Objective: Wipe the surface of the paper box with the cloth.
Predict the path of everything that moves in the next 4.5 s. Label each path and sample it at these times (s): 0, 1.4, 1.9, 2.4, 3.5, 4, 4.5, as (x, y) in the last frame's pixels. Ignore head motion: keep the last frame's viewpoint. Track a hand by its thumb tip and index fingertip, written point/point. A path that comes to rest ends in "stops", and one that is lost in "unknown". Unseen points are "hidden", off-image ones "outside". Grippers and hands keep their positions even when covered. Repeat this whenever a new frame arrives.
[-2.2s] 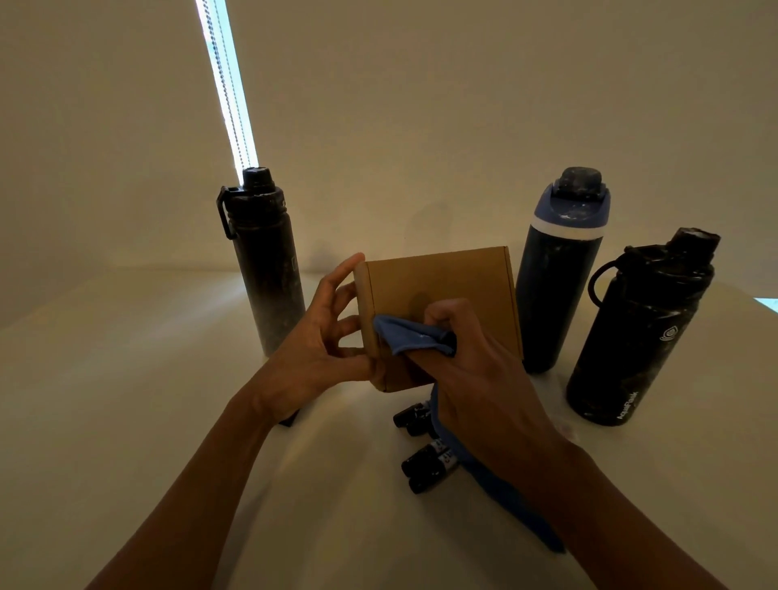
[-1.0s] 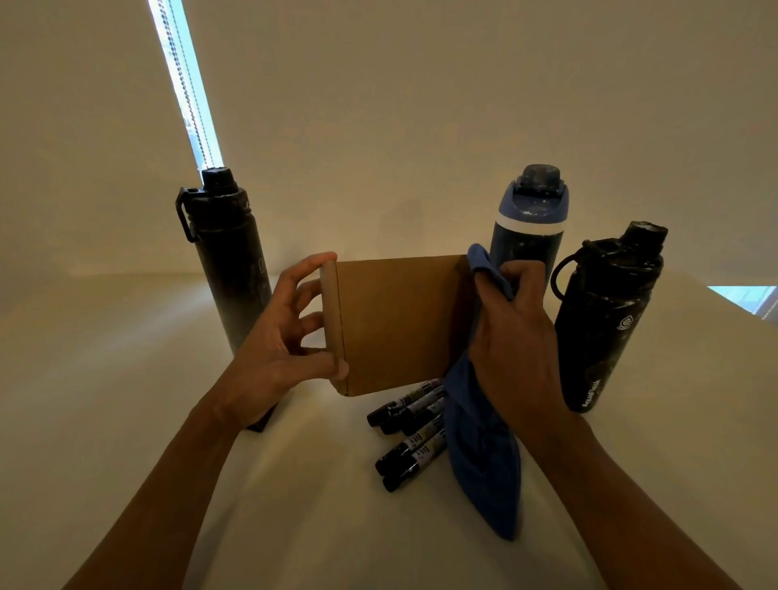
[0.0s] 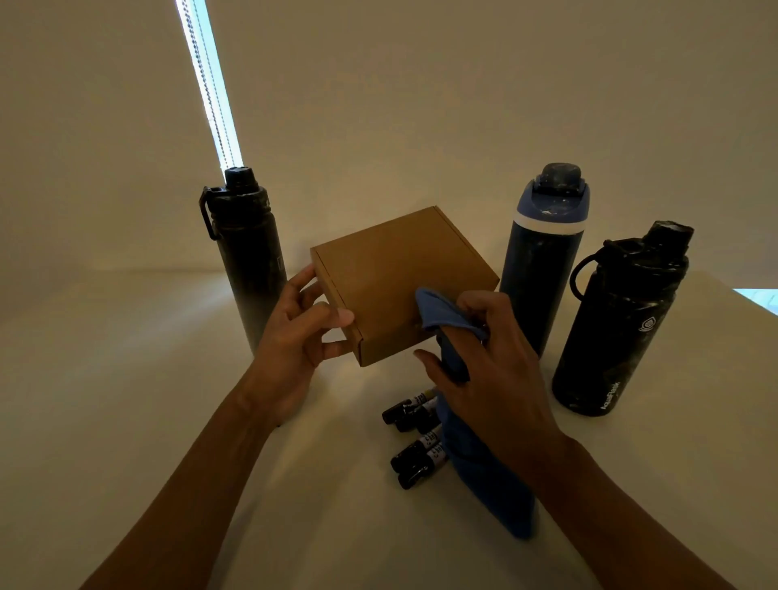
brown cardboard box: (401, 282) (398, 306) (388, 296) (378, 286) (391, 304) (397, 291) (382, 283)
blue cloth: (474, 444) (485, 433) (408, 333) (484, 434) (481, 434) (387, 346) hidden
left hand: (351, 317)/(329, 261) (358, 341)/(343, 274) unknown
right hand: (419, 340)/(448, 320) (446, 355)/(467, 289) (418, 371)/(403, 341) (472, 330)/(479, 302) (440, 340)/(467, 301) (398, 354)/(392, 340) unknown

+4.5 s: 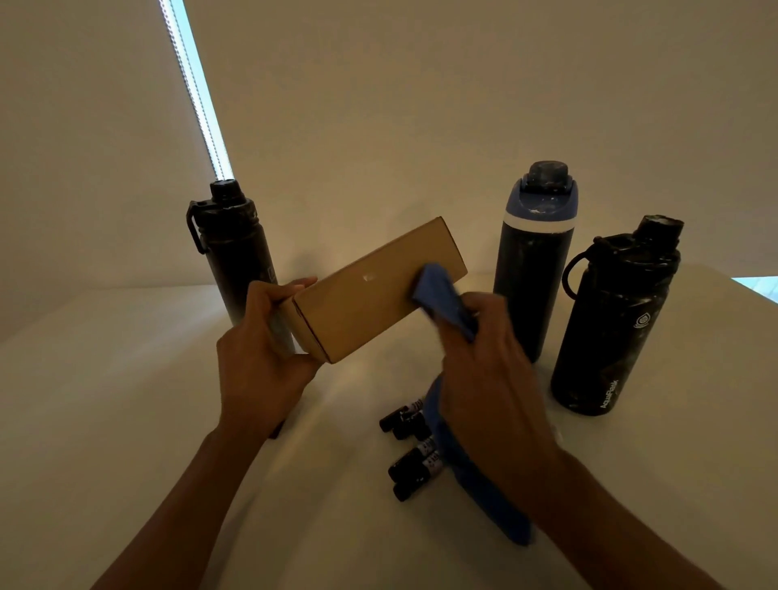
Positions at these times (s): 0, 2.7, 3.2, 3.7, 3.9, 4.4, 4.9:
brown cardboard box: (373, 291) (388, 315) (384, 315) (413, 325) (405, 327) (378, 298) (385, 311)
blue cloth: hidden (413, 307) (494, 427) (502, 437) (497, 446) (491, 443) (491, 461)
left hand: (329, 351)/(295, 303) (361, 352)/(330, 297) (354, 365)/(323, 307) (379, 368)/(324, 264) (383, 359)/(363, 308) (350, 349)/(323, 289) (355, 355)/(333, 298)

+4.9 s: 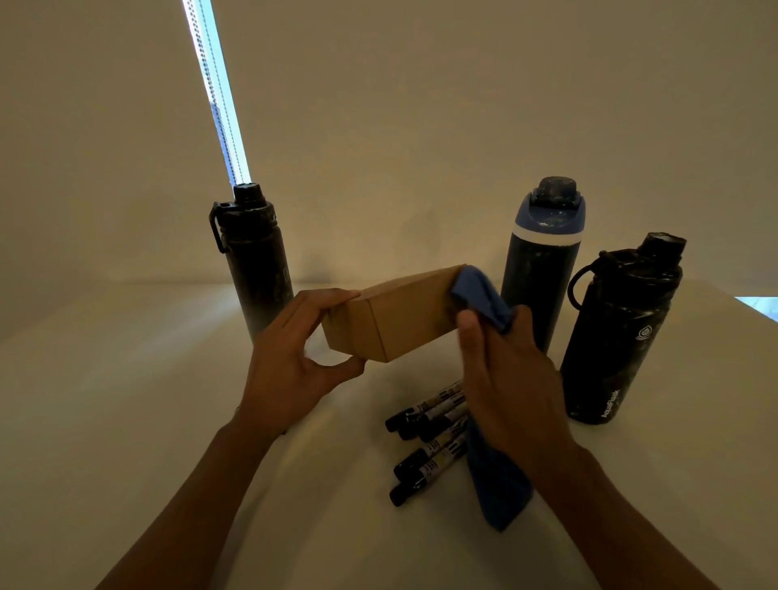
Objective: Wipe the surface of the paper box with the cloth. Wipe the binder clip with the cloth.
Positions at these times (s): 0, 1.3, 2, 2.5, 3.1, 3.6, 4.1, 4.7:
brown cardboard box: (395, 314) (169, 371) (141, 373) (138, 381) stops
blue cloth: (494, 462) (391, 351) (398, 345) (430, 358) (456, 414) (478, 453) (463, 431) (486, 457)
black binder clip: (279, 422) (279, 422) (279, 422) (276, 419) (328, 383) (385, 346) (399, 346) (390, 345)
left hand: (365, 356)/(346, 300) (167, 431)/(137, 381) (193, 405)/(153, 381) (276, 434)/(275, 378) (339, 409)/(328, 351) (390, 370)/(366, 295) (386, 349)/(379, 318) (367, 328)/(370, 343)
right hand: (468, 319)/(476, 322) (386, 374)/(393, 357) (401, 371)/(405, 351) (430, 339)/(435, 330) (434, 331)/(440, 334) (414, 348)/(420, 355) (412, 340)/(407, 330) (434, 350)/(425, 334)

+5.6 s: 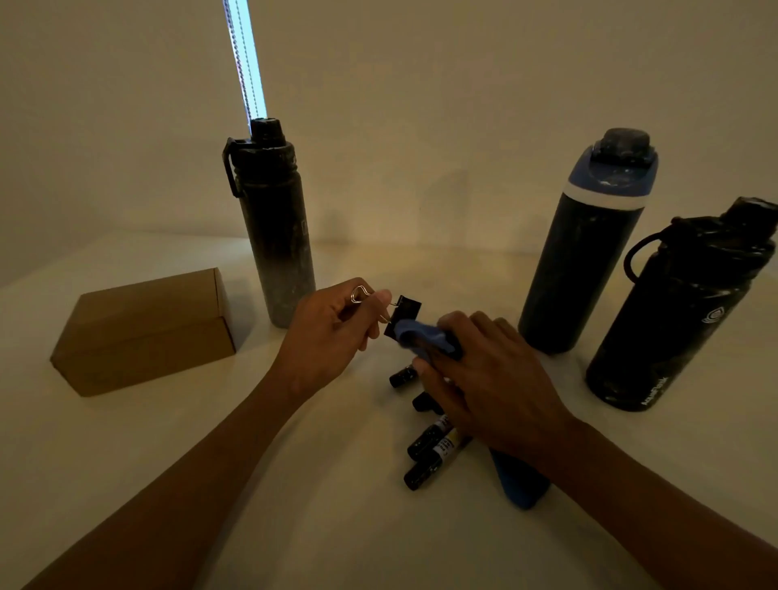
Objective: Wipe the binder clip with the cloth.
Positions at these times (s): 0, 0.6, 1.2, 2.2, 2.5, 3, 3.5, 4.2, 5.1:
black binder clip: (402, 315) (400, 320) (402, 317) (399, 329) (400, 328) (399, 331) (401, 310) (410, 314) (401, 306)
right hand: (421, 367)/(426, 341) (440, 332)/(449, 323) (423, 368)/(433, 336) (433, 346)/(442, 319) (434, 332)/(441, 329) (425, 354)/(432, 327) (421, 394)/(423, 345) (449, 322)/(460, 302) (423, 337)/(426, 325)

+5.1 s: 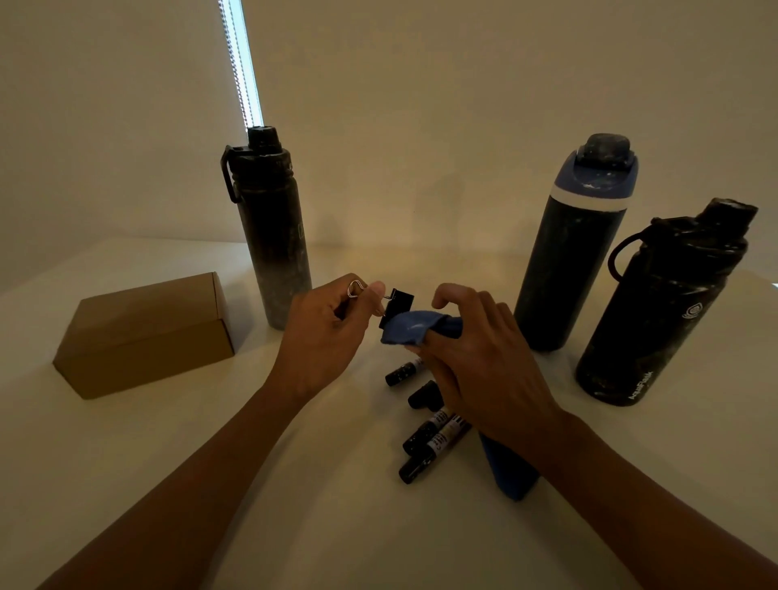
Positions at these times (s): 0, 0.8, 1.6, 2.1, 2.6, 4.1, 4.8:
blue cloth: (503, 457) (506, 437) (508, 435) (508, 439) (510, 444) (510, 457) (510, 434)
black binder clip: (396, 307) (412, 317) (404, 291) (399, 302) (404, 299) (408, 302) (410, 315)
left hand: (375, 284)/(374, 307) (389, 287)/(394, 316) (378, 300)/(378, 280) (387, 311)/(380, 301) (376, 302)/(381, 301) (372, 309)/(380, 304) (389, 310)/(392, 304)
right hand: (417, 336)/(420, 324) (418, 344)/(444, 298) (446, 316)/(462, 287) (474, 314)/(464, 289) (451, 344)/(428, 317) (428, 362)/(432, 333) (468, 324)/(465, 303)

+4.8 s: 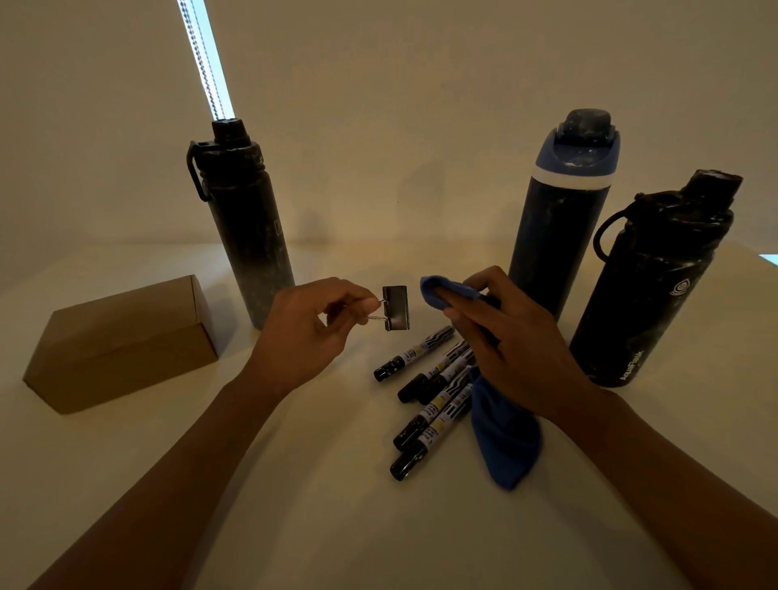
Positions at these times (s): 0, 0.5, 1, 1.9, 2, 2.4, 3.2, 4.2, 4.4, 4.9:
blue cloth: (501, 423) (501, 427) (501, 431) (501, 431) (500, 437) (501, 431) (501, 444) (499, 437) stops
black binder clip: (394, 308) (387, 312) (387, 317) (389, 327) (388, 321) (390, 332) (389, 324) (398, 322) (408, 332) (413, 322)
left hand: (372, 304)/(375, 297) (366, 296)/(370, 298) (366, 298)/(370, 304) (371, 302)/(375, 308) (368, 301)/(371, 307) (374, 308)/(378, 315) (371, 303)/(374, 310) (378, 302)/(382, 308) (389, 309)/(393, 316) (389, 307)/(399, 317)
right hand: (454, 314)/(450, 292) (453, 332)/(422, 310) (431, 345)/(426, 320) (458, 359)/(423, 312) (447, 366)/(413, 326) (460, 349)/(422, 306) (439, 371)/(409, 330) (414, 331)/(427, 300) (405, 355)/(427, 303) (412, 353)/(421, 290)

